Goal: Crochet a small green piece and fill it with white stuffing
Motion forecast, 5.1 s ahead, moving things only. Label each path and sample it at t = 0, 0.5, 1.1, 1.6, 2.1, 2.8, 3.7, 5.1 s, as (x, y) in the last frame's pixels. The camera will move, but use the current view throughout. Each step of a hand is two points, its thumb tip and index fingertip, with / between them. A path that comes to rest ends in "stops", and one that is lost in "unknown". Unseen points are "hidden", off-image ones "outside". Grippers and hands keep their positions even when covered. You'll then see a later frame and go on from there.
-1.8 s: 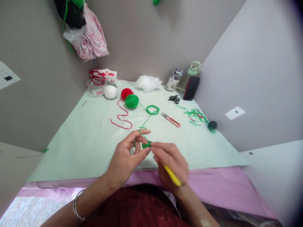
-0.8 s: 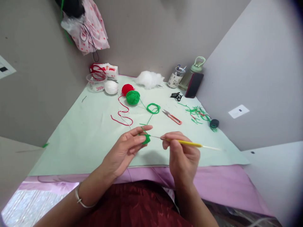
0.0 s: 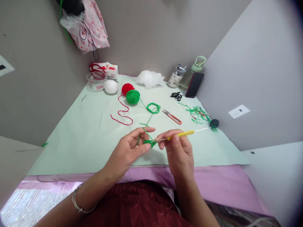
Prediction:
yellow-handled crochet hook: (182, 134) (166, 176) (186, 144) (164, 168) (181, 141) (185, 150) (160, 171) (179, 149)
small green crocheted piece: (150, 144) (150, 143) (147, 138) (149, 141) (152, 143) (148, 140) (151, 138) (151, 142)
left hand: (152, 143)/(154, 130) (155, 143)/(153, 129) (150, 137)/(149, 124) (155, 141)/(154, 127) (156, 143)/(157, 130) (149, 142)/(154, 131) (153, 140)/(153, 127) (154, 139)/(154, 128)
right hand: (174, 134)/(165, 138) (155, 151)/(148, 147) (173, 140)/(166, 140) (155, 148)/(149, 143) (167, 138)/(160, 137) (165, 145)/(157, 143) (153, 150)/(147, 146) (159, 144)/(153, 139)

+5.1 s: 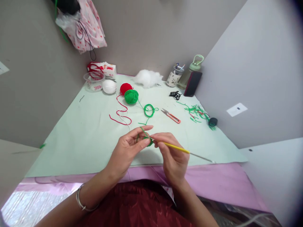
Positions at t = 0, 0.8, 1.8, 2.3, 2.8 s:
yellow-handled crochet hook: (177, 148) (180, 138) (183, 154) (186, 141) (187, 141)
right hand: (157, 143)/(151, 139) (165, 136)/(158, 136) (162, 146)/(154, 145) (169, 138)/(162, 139) (168, 138)/(161, 137)

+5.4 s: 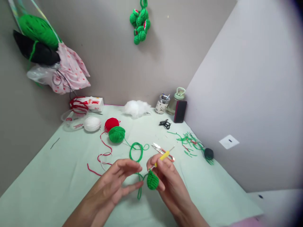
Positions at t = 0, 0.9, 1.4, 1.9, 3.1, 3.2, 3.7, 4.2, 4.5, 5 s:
yellow-handled crochet hook: (163, 157) (232, 217) outside outside outside outside outside (202, 225) outside outside
small green crocheted piece: (152, 181) outside outside outside outside outside outside outside (148, 226) (151, 224)
loose green yarn strand: (138, 161) (100, 219) hidden outside outside outside outside (82, 223) (83, 223) (84, 220)
right hand: (159, 157)/(152, 167) outside outside outside outside outside outside (187, 217)/(174, 222) (184, 223)/outside outside

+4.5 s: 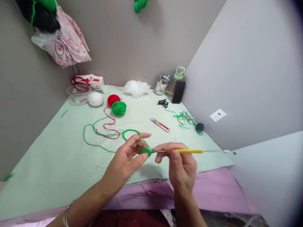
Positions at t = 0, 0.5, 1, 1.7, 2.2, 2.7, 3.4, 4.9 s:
yellow-handled crochet hook: (188, 151) (167, 187) (176, 170) (177, 145) (182, 162) (182, 153) (178, 151) (185, 153)
loose green yarn strand: (101, 147) (101, 147) (103, 146) (103, 147) (103, 147) (102, 146) (104, 145) (103, 141)
left hand: (149, 152)/(150, 136) (152, 150)/(148, 133) (152, 149)/(148, 132) (151, 150)/(152, 138) (148, 150)/(151, 140) (150, 148)/(150, 135) (154, 150)/(155, 138) (148, 145)/(150, 136)
right hand: (172, 149)/(163, 151) (156, 160)/(149, 155) (154, 155)/(148, 150) (167, 143)/(159, 146) (161, 155)/(153, 152) (166, 148)/(158, 149) (163, 146)/(157, 146) (166, 149)/(159, 148)

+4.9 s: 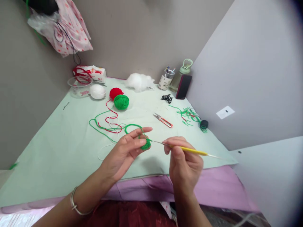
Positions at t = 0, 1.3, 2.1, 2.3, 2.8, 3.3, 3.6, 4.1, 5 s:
yellow-handled crochet hook: (191, 151) (187, 153) (177, 157) (173, 160) (182, 156) (182, 150) (182, 154) (182, 155) (177, 162)
left hand: (151, 140)/(153, 131) (147, 142)/(149, 132) (151, 143)/(150, 135) (151, 142)/(148, 129) (147, 143)/(148, 135) (145, 142)/(145, 141) (145, 140)/(144, 139) (144, 140)/(144, 140) (148, 146)/(143, 145)
right hand: (170, 145)/(163, 144) (167, 148)/(160, 145) (159, 147)/(153, 142) (157, 148)/(151, 143) (165, 147)/(157, 146) (168, 145)/(160, 144) (165, 146)/(158, 143) (165, 148)/(157, 146) (159, 151)/(151, 149)

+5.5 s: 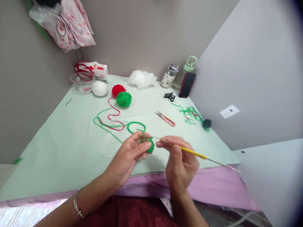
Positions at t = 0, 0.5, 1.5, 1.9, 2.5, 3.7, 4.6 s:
yellow-handled crochet hook: (192, 153) (188, 156) (184, 142) (170, 176) (181, 162) (166, 174) (183, 148)
left hand: (154, 141)/(150, 139) (153, 143)/(151, 141) (152, 144)/(150, 127) (154, 145)/(150, 129) (154, 141)/(154, 131) (154, 146)/(151, 131) (154, 144)/(155, 132)
right hand: (174, 144)/(166, 142) (169, 147)/(162, 145) (173, 141)/(163, 142) (160, 153)/(152, 148) (163, 147)/(157, 142) (156, 154)/(148, 148) (167, 143)/(159, 144)

